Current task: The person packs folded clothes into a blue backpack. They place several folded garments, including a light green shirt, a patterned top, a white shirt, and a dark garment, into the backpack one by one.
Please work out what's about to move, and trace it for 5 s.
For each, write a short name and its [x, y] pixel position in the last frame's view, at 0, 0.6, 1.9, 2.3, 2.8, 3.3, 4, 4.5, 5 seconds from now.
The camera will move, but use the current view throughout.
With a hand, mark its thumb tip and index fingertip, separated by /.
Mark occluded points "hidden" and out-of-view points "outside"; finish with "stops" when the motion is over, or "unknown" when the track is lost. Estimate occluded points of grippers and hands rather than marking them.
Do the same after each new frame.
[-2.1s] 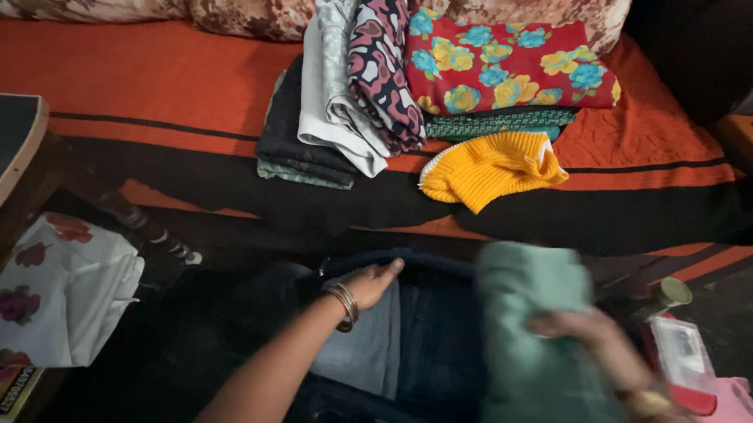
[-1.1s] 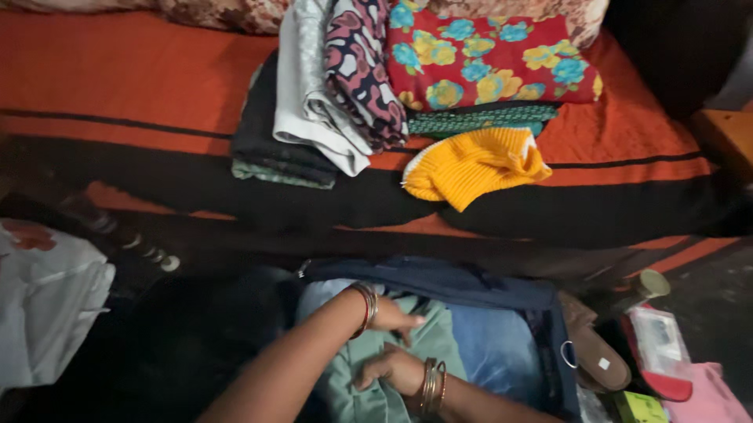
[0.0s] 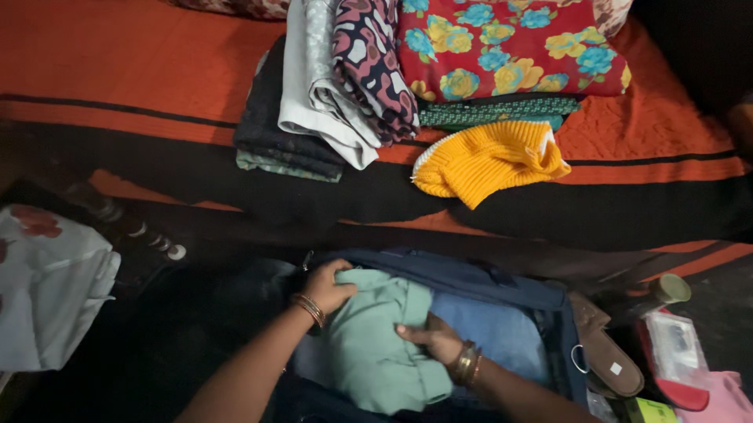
light green folded garment: [382, 338] [364, 324] [342, 333] [338, 342] [334, 341] [327, 335] [332, 336] [339, 330] [334, 356]
pink and navy patterned top: [373, 65] [373, 65] [373, 65] [373, 65] [373, 65] [373, 65] [373, 65] [373, 65] [363, 14]
left hand: [355, 289]/[352, 271] [340, 363]/[314, 346] outside [333, 393]/[324, 381] [352, 384]/[334, 367] [338, 400]/[328, 363] [329, 401]/[326, 365] [324, 386]/[322, 363] [351, 198]/[338, 168]
right hand: [400, 332]/[396, 317] [388, 405]/[363, 361] outside/[307, 389] [328, 365]/[307, 315] [337, 360]/[312, 293] [369, 389]/[346, 297] [370, 401]/[348, 319] [348, 210]/[357, 170] [335, 80]/[386, 32]

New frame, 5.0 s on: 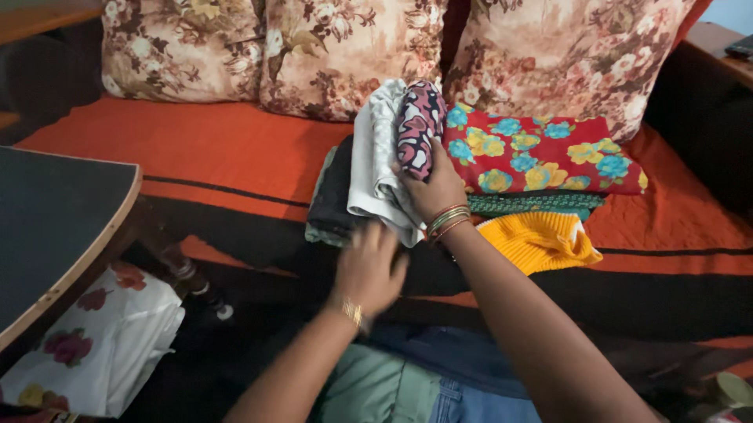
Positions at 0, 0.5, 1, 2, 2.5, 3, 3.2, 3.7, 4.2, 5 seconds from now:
pink and navy patterned top: [419, 127] [441, 137] [518, 181] [521, 396] [603, 329] outside outside [471, 384] [456, 355] [413, 351]
blue backpack: [453, 376] [453, 376] [453, 376] [453, 376] [453, 376] [453, 376] [453, 376] [462, 403] [468, 407] [457, 389]
left hand: [403, 268]/[393, 242] [403, 231]/[385, 171] [434, 188]/[431, 173] [403, 309]/[469, 293] outside outside [433, 401]/[436, 398] [419, 314]/[448, 315] [432, 350]/[431, 341] [393, 324]/[405, 312]
right hand: [395, 173]/[435, 139] [449, 146]/[467, 121] [541, 192]/[549, 166] [546, 371]/[520, 339] [608, 347]/[607, 320] outside outside [514, 408]/[500, 361] [477, 361]/[469, 331] [430, 348]/[418, 310]

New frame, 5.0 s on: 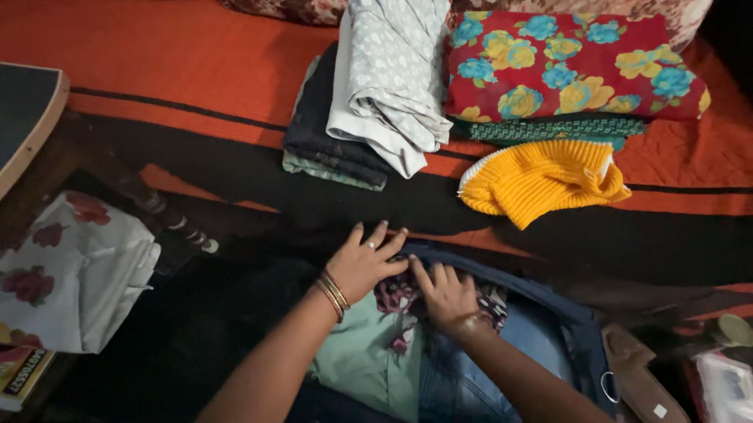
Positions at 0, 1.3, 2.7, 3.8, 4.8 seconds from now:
pink and navy patterned top: [412, 300] [483, 327] [441, 292] [419, 294] [405, 296]
left hand: [391, 272]/[406, 260] [427, 294]/[427, 287] [418, 292]/[415, 283] [407, 280]/[407, 267] [386, 281]/[389, 262]
right hand: [430, 294]/[418, 256] [418, 315]/[412, 301] [446, 299]/[458, 286] [439, 316]/[469, 295] [354, 363]/[355, 317]

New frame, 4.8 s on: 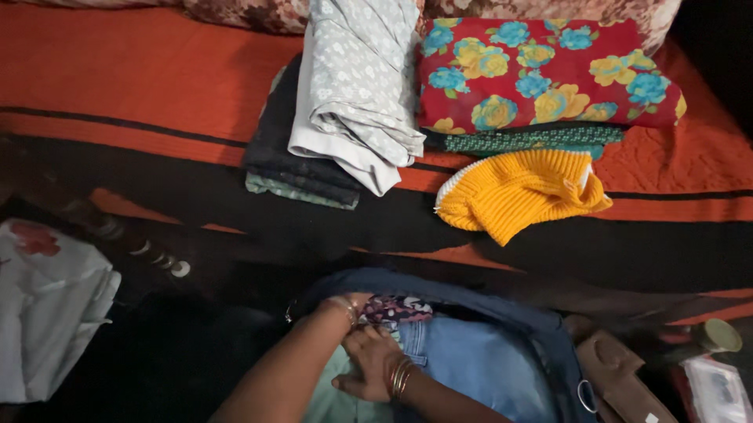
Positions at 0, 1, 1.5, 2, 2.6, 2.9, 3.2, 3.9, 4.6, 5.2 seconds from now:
pink and navy patterned top: [394, 309] [421, 308] [412, 317] [390, 323] [421, 314] [418, 313] [391, 322] [396, 319] [398, 305] [385, 308]
left hand: [374, 294]/[377, 274] [376, 295]/[366, 279] [400, 310]/[390, 298] [396, 302]/[385, 290] [401, 306]/[385, 292] [398, 306]/[383, 290] [401, 304]/[384, 291] [398, 308]/[381, 294] [400, 283]/[380, 268] [400, 280]/[384, 260]
right hand: [339, 387]/[340, 336] [356, 308]/[361, 296] [367, 282]/[364, 290] [392, 320]/[391, 308] [361, 306]/[362, 302] [361, 325]/[357, 307] [394, 324]/[393, 306] [414, 318]/[415, 302] [399, 342]/[403, 310] [407, 318]/[401, 288]

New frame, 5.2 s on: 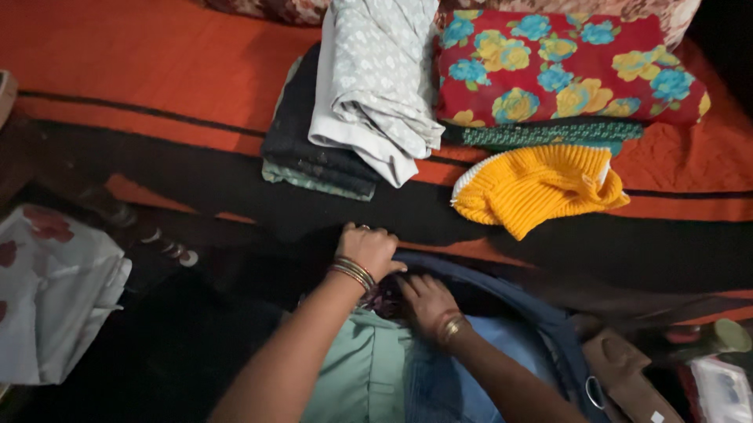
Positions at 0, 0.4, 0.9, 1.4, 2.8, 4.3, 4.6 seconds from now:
pink and navy patterned top: [386, 298] [359, 301] [360, 300] [368, 301] [407, 307] stops
grey and white printed shirt: [386, 73] [386, 73] [386, 73] [386, 73] [363, 75] [486, 339] [539, 322]
blue backpack: [447, 347] [431, 359] [432, 365] [428, 366] [432, 367] [447, 393] [445, 380]
left hand: [402, 271]/[386, 250] [354, 282]/[354, 254] [360, 276]/[349, 260] [350, 292]/[341, 270] [379, 278]/[369, 257] [429, 252]/[457, 243] [436, 262]/[438, 260]
right hand: [408, 309]/[401, 279] [392, 290]/[390, 277] [357, 305]/[350, 287] [370, 308]/[367, 294] [320, 126]/[373, 44] [533, 308]/[511, 277] [562, 319]/[565, 296]

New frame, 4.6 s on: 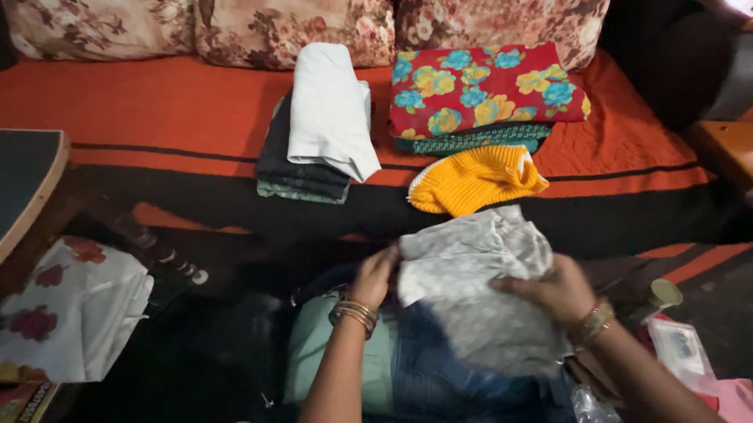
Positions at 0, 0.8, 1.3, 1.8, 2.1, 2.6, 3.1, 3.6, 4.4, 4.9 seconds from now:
grey and white printed shirt: [482, 288] [448, 343] [449, 346] [446, 356] [453, 353] [450, 338] [456, 339] [457, 316] [437, 331] [449, 326]
left hand: [402, 251]/[406, 251] [425, 264]/[426, 258] [429, 387]/[429, 334] [410, 322]/[402, 297] [427, 315]/[421, 290] [421, 294]/[412, 280] [454, 382]/[453, 318] [445, 345]/[443, 303] [459, 407]/[457, 395] [455, 413]/[466, 408]
right hand: [502, 285]/[505, 269] [431, 360]/[417, 337] [459, 403]/[433, 353] [465, 327]/[475, 305] [480, 328]/[495, 306] [468, 342]/[461, 318] [464, 332]/[467, 300] [495, 325]/[486, 305] [488, 328]/[472, 305] [481, 318]/[472, 300]

